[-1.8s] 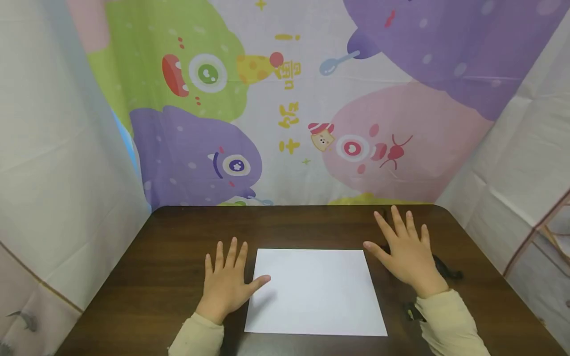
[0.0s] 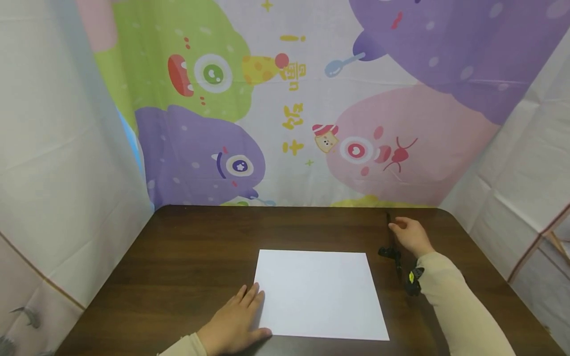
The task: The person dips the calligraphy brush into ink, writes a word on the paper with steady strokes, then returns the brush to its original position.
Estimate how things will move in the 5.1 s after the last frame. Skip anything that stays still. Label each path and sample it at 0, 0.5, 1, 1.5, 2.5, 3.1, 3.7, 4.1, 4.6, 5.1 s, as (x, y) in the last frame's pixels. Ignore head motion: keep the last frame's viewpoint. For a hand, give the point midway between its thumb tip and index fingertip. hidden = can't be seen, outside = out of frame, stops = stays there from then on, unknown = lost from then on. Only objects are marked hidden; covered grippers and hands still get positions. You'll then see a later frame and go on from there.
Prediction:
dark calligraphy brush: (393, 241) (392, 240) (391, 241) (392, 241) (395, 226) (407, 208) (428, 200) (447, 203) (464, 218) (471, 231)
right hand: (385, 219) (384, 226) (385, 231) (385, 232) (388, 218) (397, 202) (416, 195) (433, 202) (448, 216) (454, 230)

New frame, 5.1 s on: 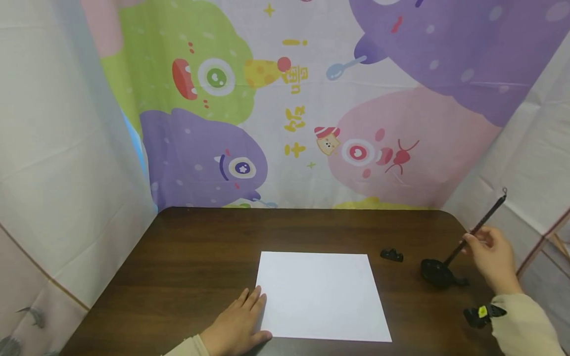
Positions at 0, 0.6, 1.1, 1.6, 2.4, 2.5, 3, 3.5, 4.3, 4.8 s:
dark calligraphy brush: (473, 232) (475, 232) (478, 230) (479, 221) (437, 208) (430, 206) (388, 198) (344, 199) (304, 210) (290, 221)
right hand: (456, 231) (457, 231) (465, 228) (462, 221) (423, 207) (415, 206) (376, 198) (335, 203) (297, 211) (284, 220)

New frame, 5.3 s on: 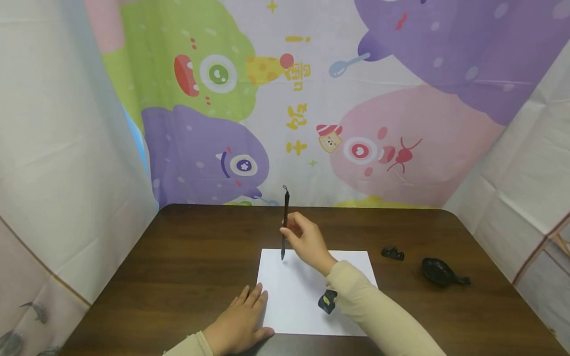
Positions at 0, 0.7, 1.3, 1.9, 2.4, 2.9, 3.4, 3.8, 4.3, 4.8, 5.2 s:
dark calligraphy brush: (285, 225) (278, 231) (277, 235) (278, 239) (277, 243) (276, 250) (275, 257) (277, 257) (287, 235) (288, 227) (287, 230)
right hand: (279, 224) (274, 229) (272, 234) (272, 237) (273, 243) (271, 249) (271, 256) (272, 256) (282, 235) (282, 226) (281, 229)

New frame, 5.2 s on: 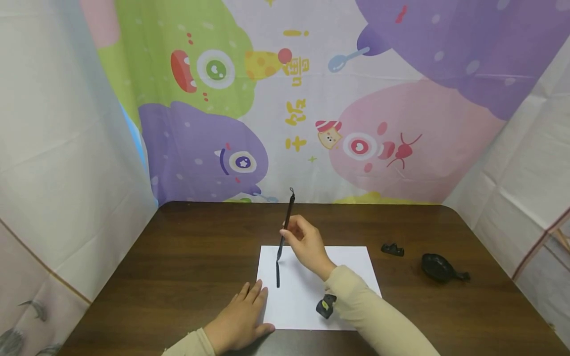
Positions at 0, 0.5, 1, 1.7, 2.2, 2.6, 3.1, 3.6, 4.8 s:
dark calligraphy brush: (286, 227) (287, 228) (290, 233) (293, 239) (295, 244) (298, 245) (299, 243) (299, 240) (296, 232)
right hand: (280, 227) (281, 228) (283, 233) (286, 239) (289, 243) (292, 245) (292, 242) (293, 238) (290, 230)

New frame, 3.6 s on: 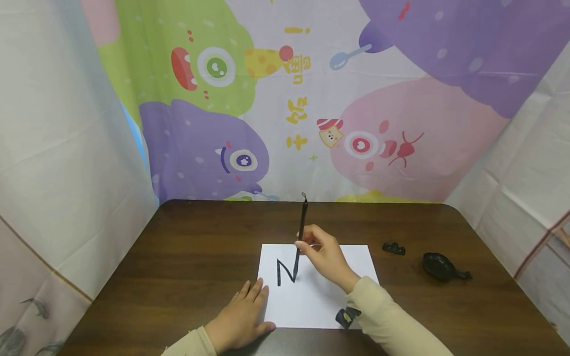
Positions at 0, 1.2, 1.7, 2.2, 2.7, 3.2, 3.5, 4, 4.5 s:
dark calligraphy brush: (300, 239) (297, 231) (297, 227) (296, 223) (303, 219) (304, 227) (306, 227) (304, 229) (305, 232)
right hand: (294, 237) (291, 229) (290, 224) (290, 220) (296, 218) (298, 225) (298, 226) (297, 227) (298, 231)

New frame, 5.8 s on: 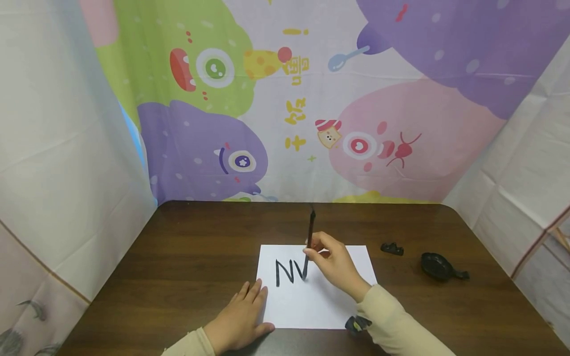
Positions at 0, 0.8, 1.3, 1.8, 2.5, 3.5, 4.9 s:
dark calligraphy brush: (309, 244) (311, 244) (313, 242) (313, 240) (315, 233) (314, 225) (319, 227)
right hand: (301, 245) (304, 244) (306, 240) (306, 238) (307, 231) (307, 223) (312, 226)

